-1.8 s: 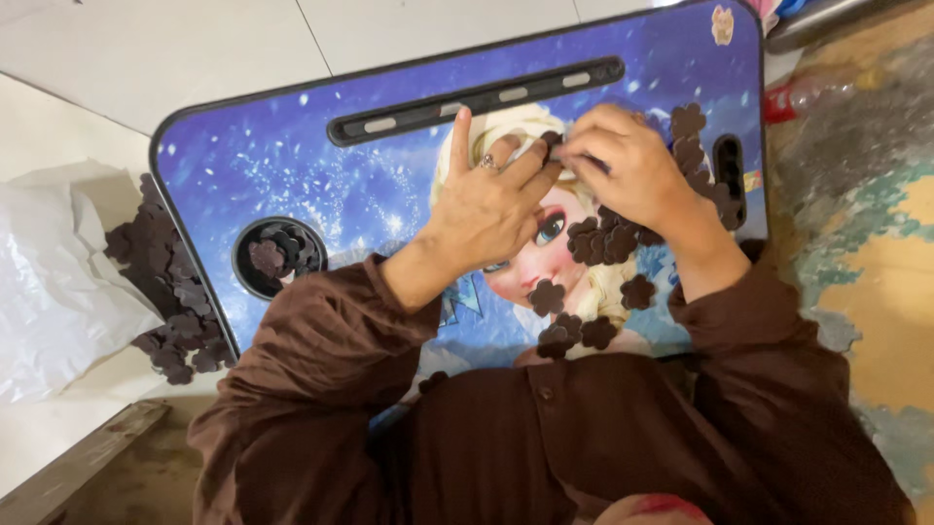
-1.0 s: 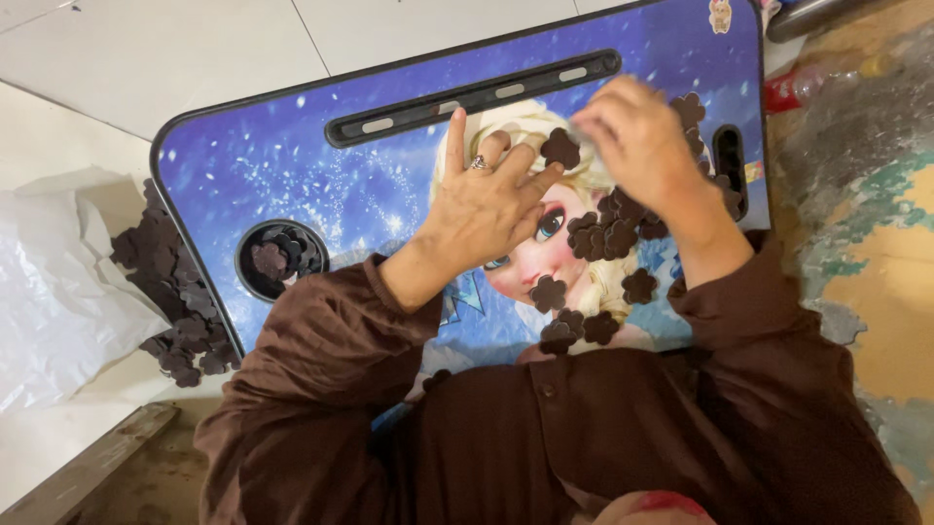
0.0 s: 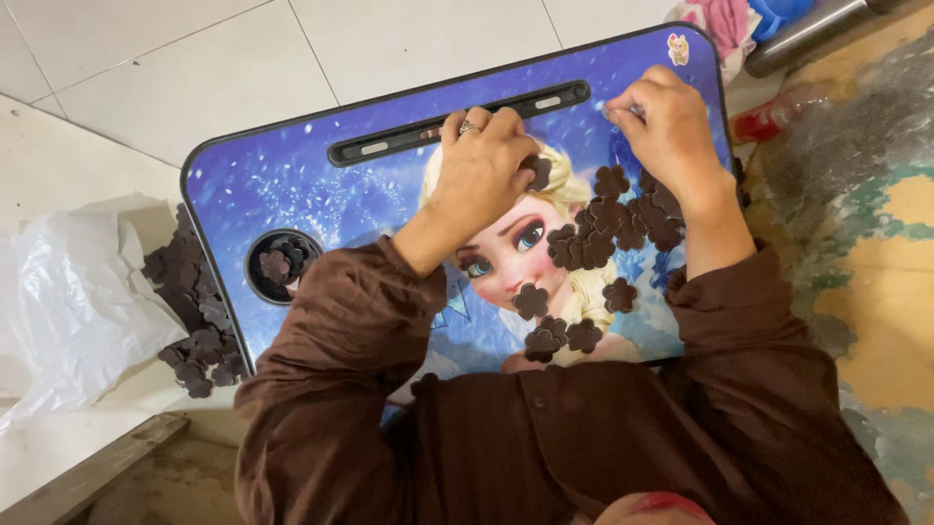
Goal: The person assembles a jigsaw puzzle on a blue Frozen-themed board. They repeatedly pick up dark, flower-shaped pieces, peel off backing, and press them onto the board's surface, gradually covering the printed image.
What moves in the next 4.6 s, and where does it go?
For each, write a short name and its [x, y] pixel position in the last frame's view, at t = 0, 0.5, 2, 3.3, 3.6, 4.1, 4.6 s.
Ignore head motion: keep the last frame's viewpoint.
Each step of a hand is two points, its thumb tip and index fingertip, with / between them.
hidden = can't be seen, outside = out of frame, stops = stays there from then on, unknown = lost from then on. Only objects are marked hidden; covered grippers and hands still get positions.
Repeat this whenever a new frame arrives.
dark brown flower-shaped piece: [537, 172] [545, 170] [545, 188] [546, 192] [547, 191] [544, 186] [543, 184]
small crumpled gray cloth: [607, 108] [603, 112] hidden [551, 176] [552, 177] [559, 190] [556, 195]
left hand: [528, 178]/[532, 157] [530, 193]/[532, 189] [531, 230]/[536, 206] [535, 237]/[536, 215] [529, 234]/[530, 222] stops
right hand: [608, 113]/[617, 105] [603, 116]/[613, 110] [562, 224]/[568, 216] [556, 176]/[559, 168] [558, 178]/[559, 168] [561, 195]/[567, 194] [555, 198]/[563, 203]

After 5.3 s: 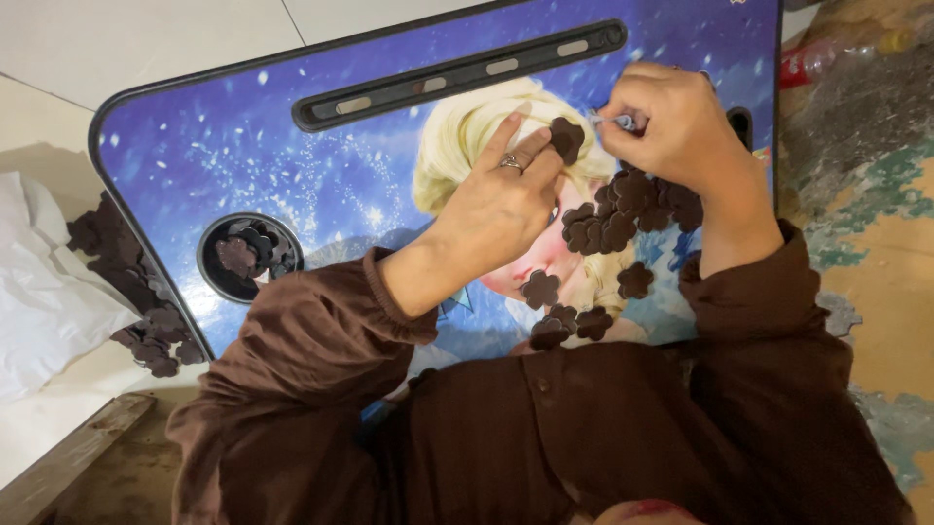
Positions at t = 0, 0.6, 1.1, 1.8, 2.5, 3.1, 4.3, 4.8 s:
small crumpled gray cloth: [600, 120] [615, 78] [670, 27] [619, 64] [562, 125] [571, 129] hidden [556, 137]
left hand: [547, 195]/[543, 180] [540, 193]/[542, 178] [560, 135]/[569, 121] [545, 124]/[535, 116] stops
right hand: [605, 123]/[613, 115] [618, 78]/[630, 72] [675, 27]/[691, 28] [623, 67]/[630, 61] [569, 138]/[575, 132] [577, 134]/[582, 121] [551, 187]/[560, 183] [559, 153]/[571, 148]

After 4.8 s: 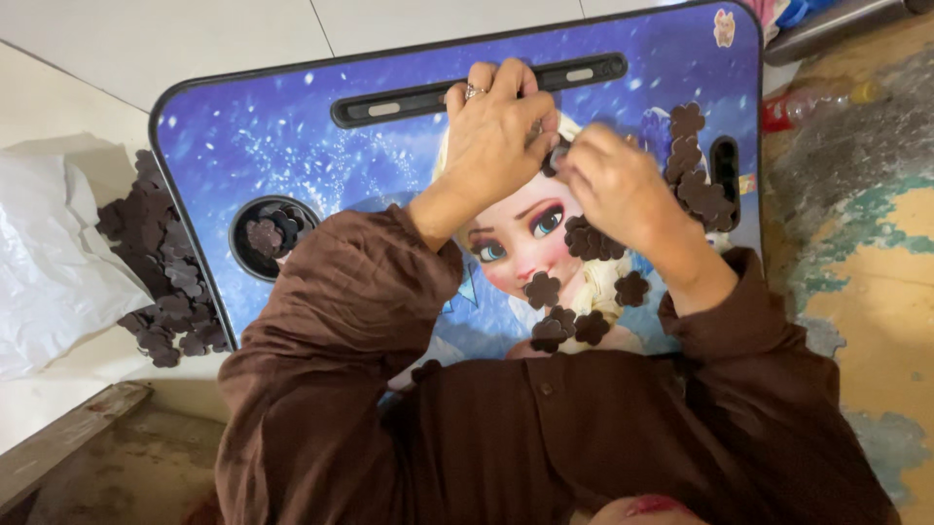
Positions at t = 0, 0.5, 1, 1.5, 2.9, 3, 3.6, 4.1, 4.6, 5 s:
dark brown flower-shaped piece: [555, 155] [556, 148] [539, 150] [552, 150] [552, 148] [552, 147] [574, 153] [559, 164] stops
small crumpled gray cloth: [560, 155] [625, 110] [542, 158] [577, 175] [575, 115] [605, 105] [631, 92] [561, 147] [553, 166] [572, 140]
left hand: [551, 138]/[543, 132] [547, 119]/[550, 115] [528, 150]/[543, 138] [532, 153]/[541, 138] [532, 152]/[544, 139] [540, 144]/[551, 143] [560, 156]/[545, 156] [543, 155]/[535, 149] stops
right hand: [562, 169]/[573, 165] [631, 109]/[635, 100] [554, 171]/[547, 160] [577, 180]/[580, 181] [584, 119]/[580, 117] [606, 104]/[610, 102] [638, 93]/[641, 92] [565, 148]/[572, 144] [563, 176]/[564, 176] [572, 144]/[579, 131]

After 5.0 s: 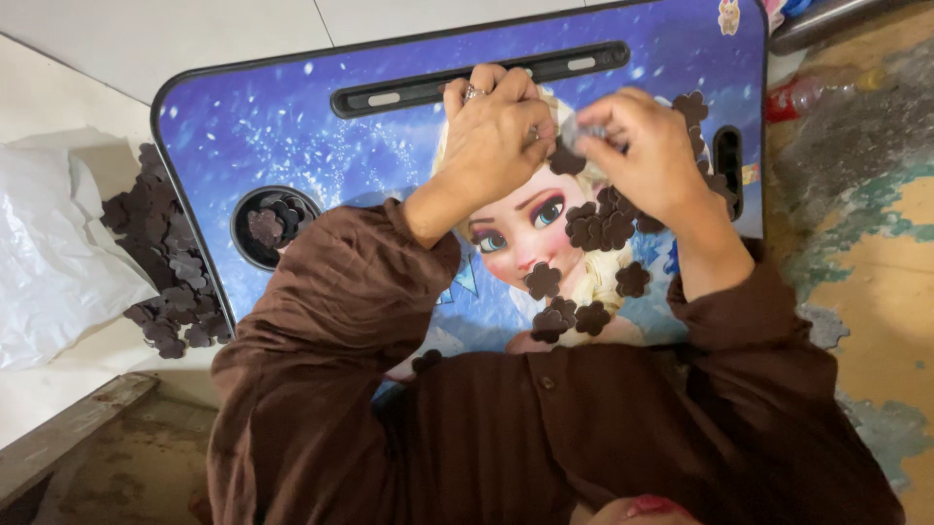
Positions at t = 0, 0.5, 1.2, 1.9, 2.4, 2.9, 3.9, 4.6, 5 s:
small crumpled gray cloth: [576, 133] [565, 143] [554, 161] [572, 144] [582, 173] [578, 151] [592, 113] [657, 31] [675, 47]
left hand: [548, 147]/[539, 143] [543, 148]/[539, 142] [546, 148]/[544, 140] [549, 152]/[546, 143] [548, 150]/[546, 139] [546, 151]/[545, 142] [542, 142]/[549, 137] [637, 67]/[630, 30] [644, 114]/[640, 31]
right hand: [577, 136]/[584, 124] [559, 158]/[573, 150] [561, 172]/[562, 168] [580, 154]/[586, 144] [587, 179]/[594, 172] [584, 159]/[592, 158] [604, 115]/[598, 103] [676, 82]/[691, 32] [691, 85]/[721, 67]

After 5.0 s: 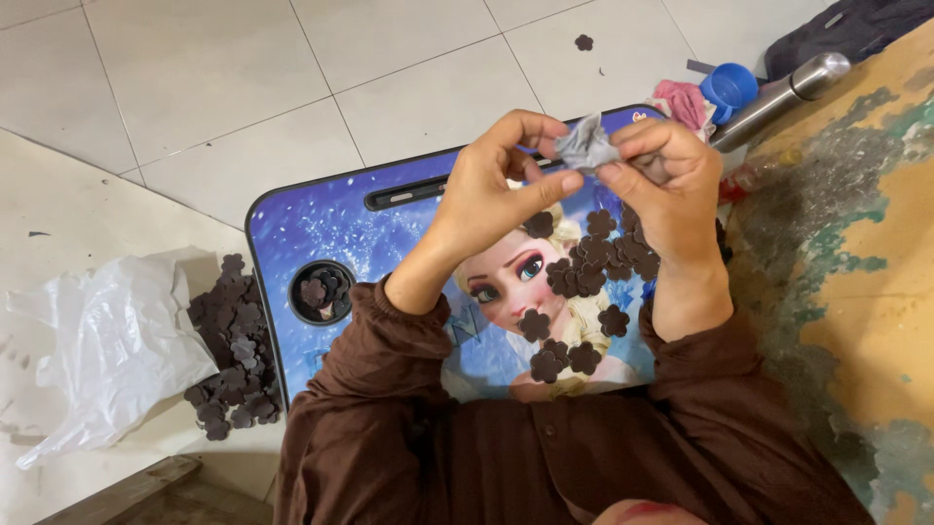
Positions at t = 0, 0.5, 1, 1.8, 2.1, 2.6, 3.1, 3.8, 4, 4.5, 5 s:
small crumpled gray cloth: [585, 144] [567, 147] [561, 171] [573, 140] [572, 148] [567, 164] [571, 150] [571, 140] [572, 143] [559, 161] [561, 169]
left hand: [572, 185]/[560, 138] [557, 161]/[562, 131] [567, 203]/[561, 165] [564, 157]/[561, 129] [561, 147]/[559, 137] [560, 149]/[564, 153] [569, 173]/[564, 130] [552, 150]/[535, 131] [552, 151]/[555, 135] [546, 159]/[552, 143] [548, 159]/[554, 152]
right hand: [606, 167]/[622, 154] [569, 188]/[584, 176] [573, 178]/[587, 171] [575, 168]/[594, 154] [578, 172]/[589, 161] [585, 167]/[577, 145] [587, 160]/[592, 144] [579, 170]/[593, 154] [568, 171]/[582, 159] [552, 181]/[572, 181] [553, 174]/[573, 159]

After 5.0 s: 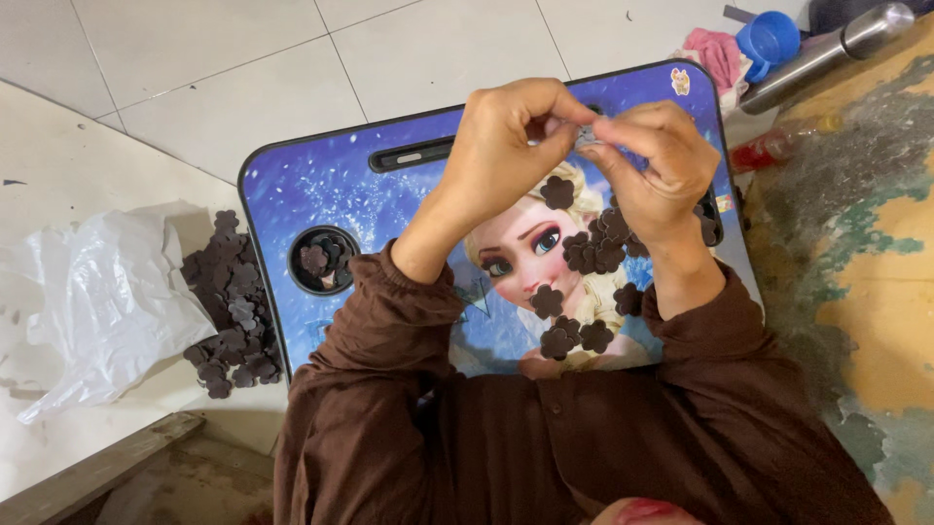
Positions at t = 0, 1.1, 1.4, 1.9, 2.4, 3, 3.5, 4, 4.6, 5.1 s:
dark brown flower-shaped piece: [558, 191] [558, 191] [559, 192] [560, 201] [562, 195] [561, 197] [558, 192] [567, 175] [510, 149] [179, 243]
small crumpled gray cloth: [587, 137] [586, 131] [573, 184] [555, 191] [565, 207] [570, 209] [667, 115] [669, 107] [668, 105] [658, 104]
left hand: [573, 126]/[580, 118] [581, 147]/[601, 75] [540, 230]/[553, 197] [554, 264]/[555, 214] [555, 261]/[555, 212] [555, 259]/[554, 214] [569, 215]/[561, 186] [571, 171]/[576, 152] [521, 131]/[536, 124] [160, 205]/[150, 207]
right hand: [577, 143]/[602, 128] [586, 139]/[595, 124] [576, 185]/[580, 170] [559, 196]/[566, 186] [567, 209]/[573, 200] [577, 207]/[588, 204] [665, 107]/[678, 100] [667, 87]/[664, 89] [665, 81]/[659, 83] [653, 75]/[651, 74]

